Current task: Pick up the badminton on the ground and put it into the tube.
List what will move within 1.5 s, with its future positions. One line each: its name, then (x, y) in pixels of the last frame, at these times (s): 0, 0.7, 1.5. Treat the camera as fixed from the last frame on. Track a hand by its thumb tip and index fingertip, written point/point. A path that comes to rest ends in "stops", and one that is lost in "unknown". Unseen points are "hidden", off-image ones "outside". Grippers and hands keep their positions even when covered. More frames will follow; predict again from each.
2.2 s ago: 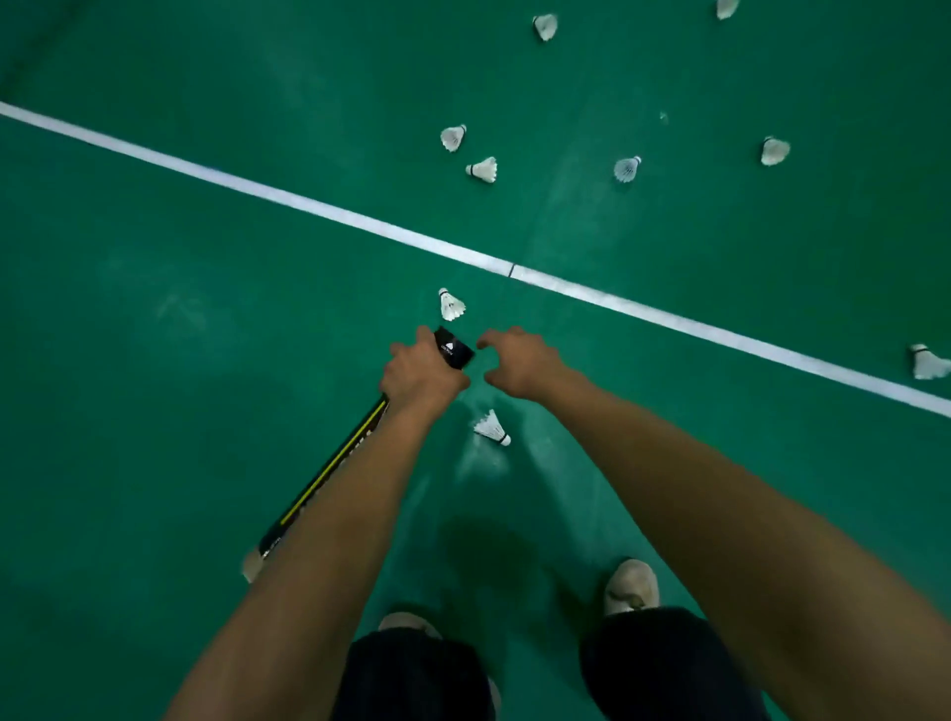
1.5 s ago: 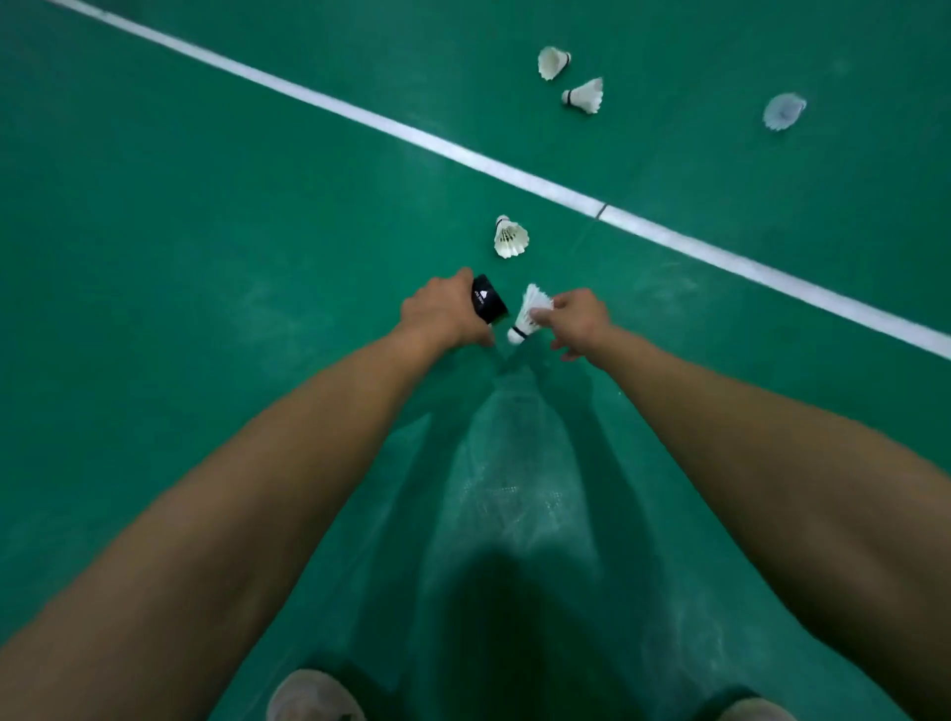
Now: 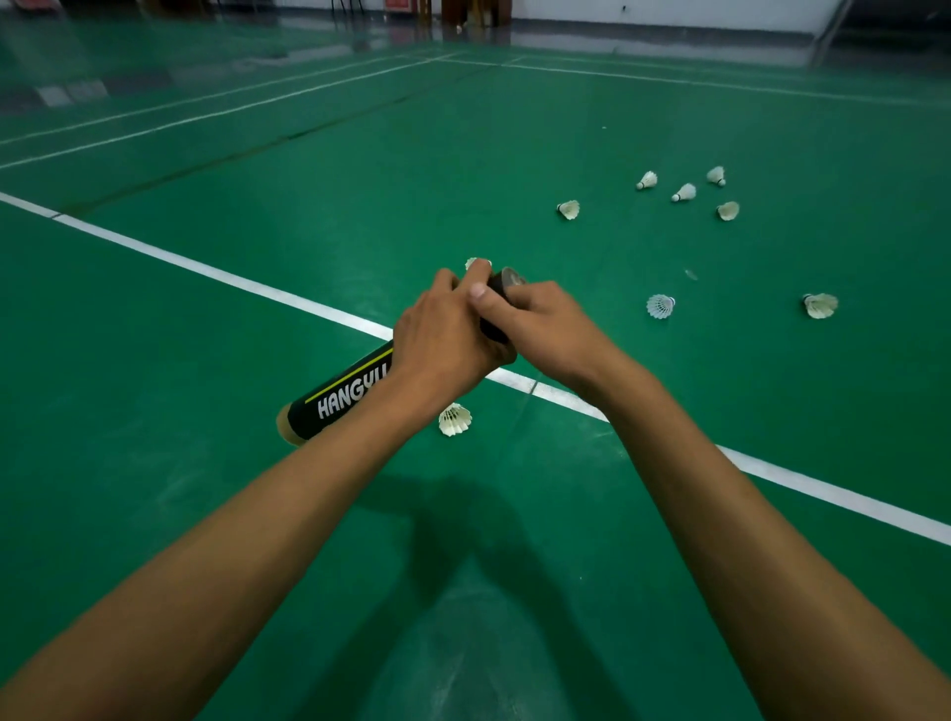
black HANGYU shuttlecock tube: (389, 369) (370, 381) (283, 382)
left hand: (509, 328)/(485, 289) (484, 333)/(459, 264) (383, 333)/(351, 282)
right hand: (466, 287)/(483, 331) (441, 251)/(460, 298) (344, 263)/(373, 300)

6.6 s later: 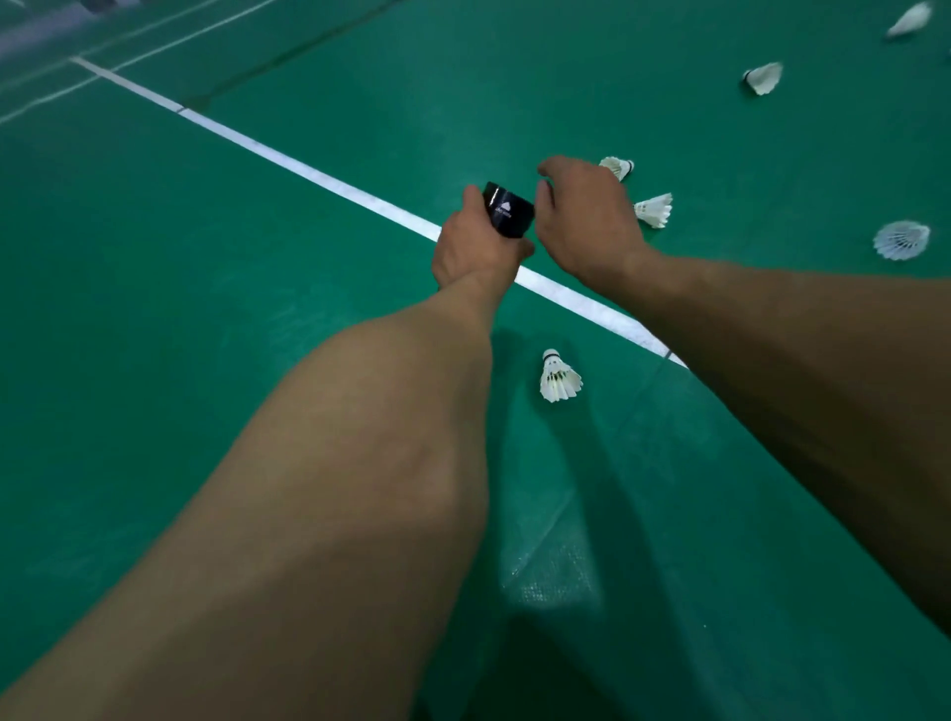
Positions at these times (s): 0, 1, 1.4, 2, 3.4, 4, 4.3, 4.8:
black HANGYU shuttlecock tube: (478, 253) (432, 265) (495, 243) (567, 231) (508, 211) (492, 205) (475, 213) (527, 169)
white feather shuttlecock: (559, 378) (569, 246) (599, 198) hidden hidden hidden hidden hidden
white feather shuttlecock: (654, 211) (654, 211) (654, 211) (654, 211) (654, 211) (643, 189) (595, 127) (635, 115)
left hand: (523, 236)/(487, 215) (501, 285)/(508, 233) (567, 243)/(565, 194) (664, 258)/(651, 188) (573, 253)/(593, 202) (556, 215)/(557, 179) (550, 196)/(537, 172) (604, 160)/(599, 131)
right hand: (547, 188)/(549, 192) (578, 251)/(579, 241) (626, 179)/(617, 197) (621, 174)/(636, 227) (639, 259)/(631, 258) (642, 211)/(632, 206) (614, 135)/(599, 139) (645, 129)/(649, 115)

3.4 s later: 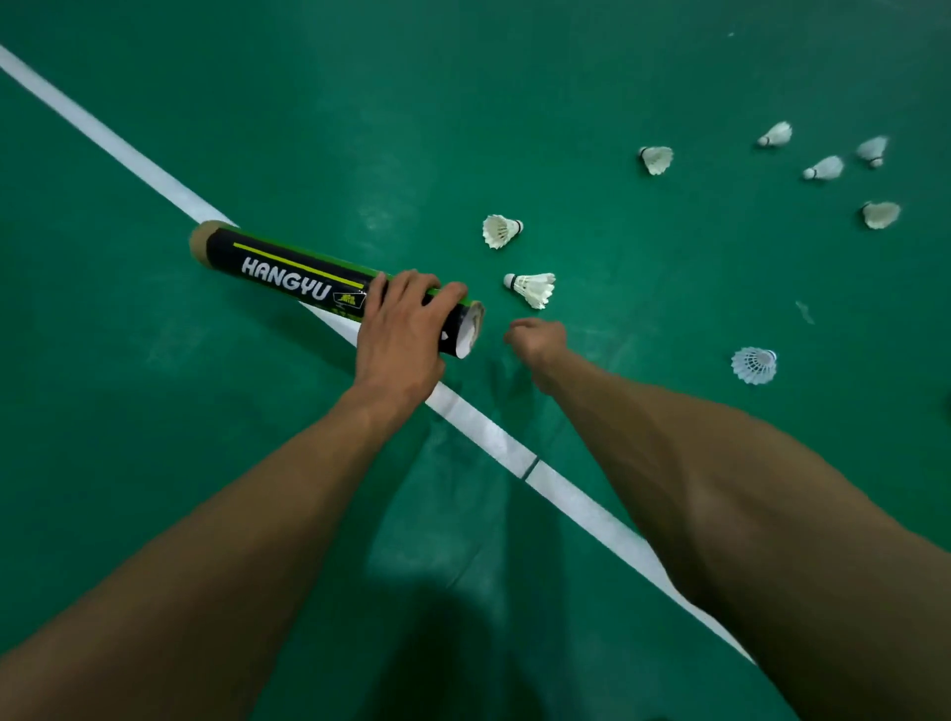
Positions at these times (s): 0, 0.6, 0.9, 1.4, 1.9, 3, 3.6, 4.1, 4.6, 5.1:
black HANGYU shuttlecock tube: (339, 288) (307, 286) (292, 284) (384, 225) (516, 171) (380, 124) (384, 147) (432, 36) (629, 111) (731, 131)
white feather shuttlecock: (532, 288) (521, 270) (464, 200) (513, 193) hidden hidden hidden hidden hidden hidden
white feather shuttlecock: (501, 230) (501, 230) (501, 230) (501, 230) (501, 230) (501, 230) (495, 198) (541, 6) hidden hidden
left hand: (422, 351)/(452, 293) (401, 305)/(410, 256) (405, 269)/(391, 235) (479, 231)/(477, 195) (580, 213)/(597, 169) (447, 161)/(463, 113) (445, 186)/(456, 141) (515, 68)/(499, 4) (699, 132)/(701, 91) (757, 186)/(801, 157)
right hand: (510, 345)/(504, 338) (517, 295)/(508, 286) (485, 215)/(469, 213) (523, 212)/(528, 198) (577, 154)/(555, 193) (529, 167)/(504, 180) (497, 222)/(499, 210) outside/(537, 23) (741, 54)/(723, 103) (790, 115)/(758, 138)

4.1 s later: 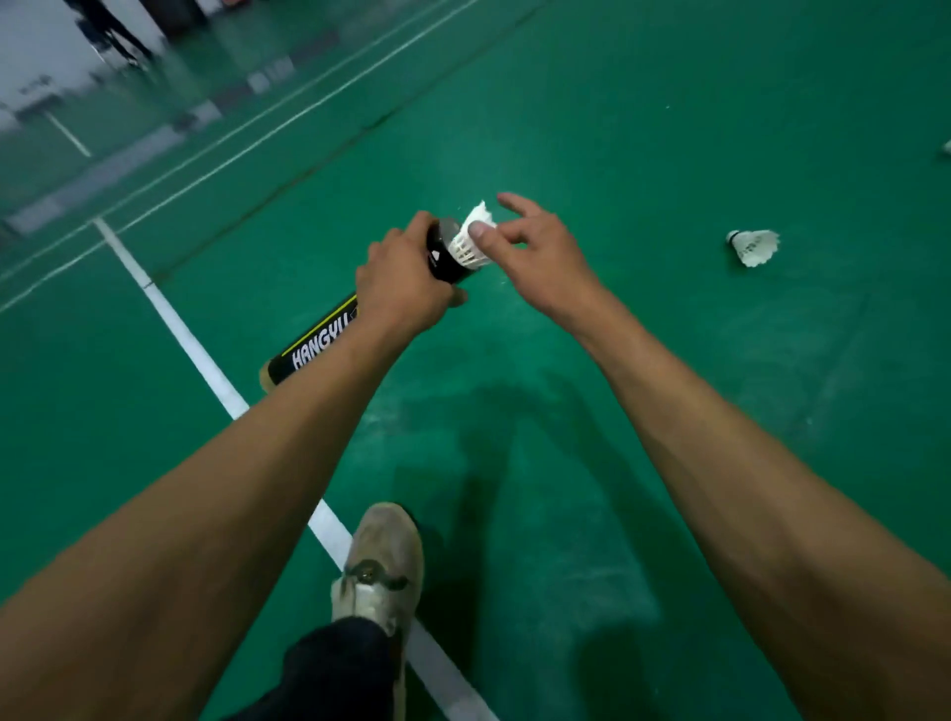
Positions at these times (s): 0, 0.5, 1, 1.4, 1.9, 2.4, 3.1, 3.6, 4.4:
black HANGYU shuttlecock tube: (364, 312) (649, 279) (833, 262) (881, 332) (902, 341) (943, 303) (822, 260) outside outside
left hand: (470, 299)/(438, 240) (767, 287)/(757, 227) (908, 351)/outside outside outside outside outside outside outside
right hand: (475, 228)/(476, 254) (795, 194)/(784, 269) (944, 239)/(887, 274) outside outside outside (924, 205)/(899, 257) outside outside

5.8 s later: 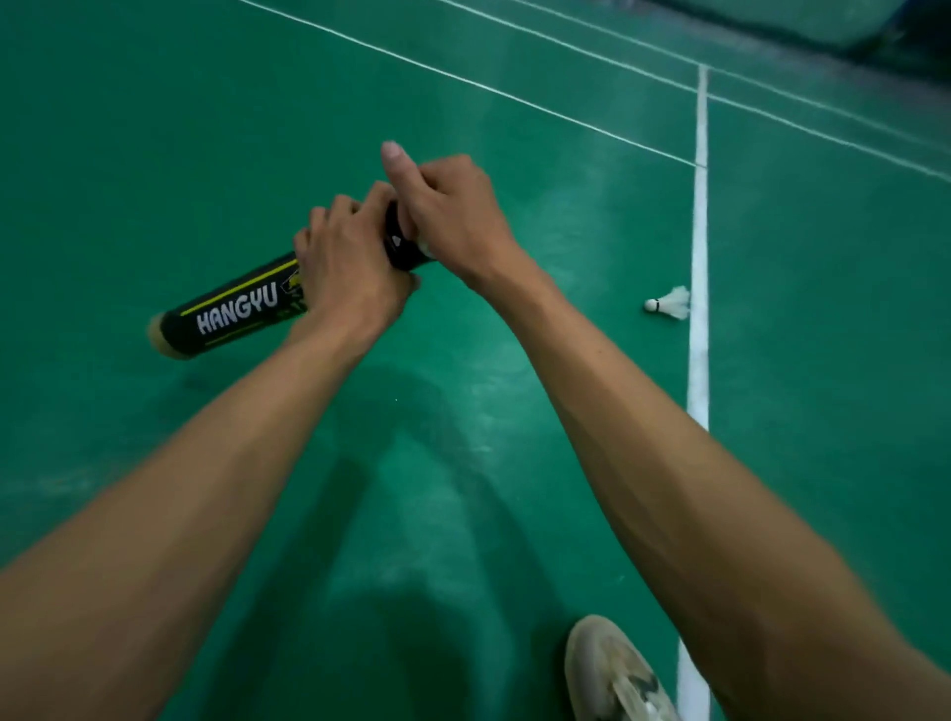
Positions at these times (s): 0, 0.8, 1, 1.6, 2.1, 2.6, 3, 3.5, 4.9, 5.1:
black HANGYU shuttlecock tube: (293, 285) (432, 305) (427, 285) (477, 254) (574, 272) (612, 270) (567, 268) (397, 242) outside outside
white feather shuttlecock: (670, 303) (670, 303) (670, 303) (670, 303) (670, 303) (676, 294) (657, 276) (474, 172) hidden hidden
left hand: (416, 278)/(388, 208) (525, 321)/(515, 252) (516, 285)/(494, 228) (555, 272)/(551, 223) (633, 299)/(643, 256) (669, 298)/(681, 262) (626, 294)/(635, 255) (486, 234)/(446, 186) outside outside
right hand: (394, 149)/(415, 234) (490, 240)/(486, 291) (511, 183)/(528, 245) (546, 196)/(531, 246) (676, 302)/(679, 297) (683, 310)/(670, 308) (674, 289)/(663, 279) (522, 205)/(500, 192) outside outside

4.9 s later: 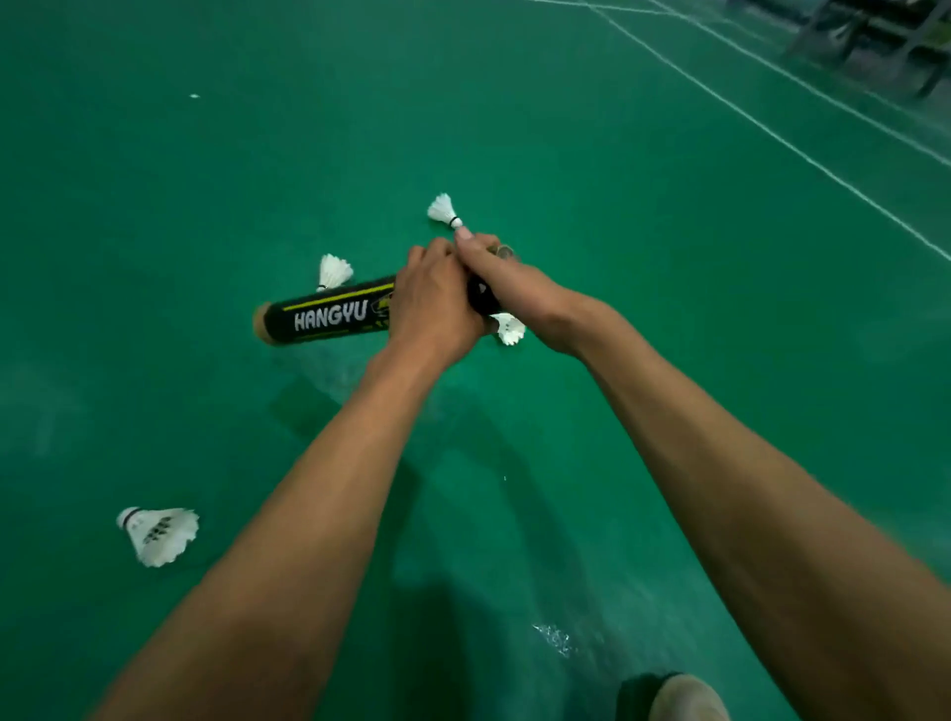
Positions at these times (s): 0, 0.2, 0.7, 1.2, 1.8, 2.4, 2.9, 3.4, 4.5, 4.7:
black HANGYU shuttlecock tube: (383, 303) (324, 314) (328, 353) (211, 382) (88, 418) outside outside outside (177, 340) (229, 315)
white feather shuttlecock: (508, 329) (508, 329) (508, 329) (395, 270) (207, 302) hidden hidden hidden hidden hidden
white feather shuttlecock: (159, 534) (159, 534) (159, 534) (159, 534) (159, 534) (159, 534) (159, 534) (144, 542) (279, 246) (290, 210)
left hand: (493, 319)/(492, 246) (431, 320)/(420, 251) (422, 358)/(412, 290) (326, 356)/(286, 284) (247, 369)/(173, 283) (96, 429)/(39, 335) outside (4, 600)/outside (284, 304)/(238, 226) (328, 281)/(295, 203)
right hand: (448, 236)/(444, 281) (469, 214)/(446, 267) (477, 329)/(486, 331) (419, 269)/(419, 279) (309, 254)/(267, 270) (149, 406)/(89, 423) (19, 539)/outside (162, 541)/(110, 502) (291, 200)/(292, 203) (281, 220)/(319, 253)

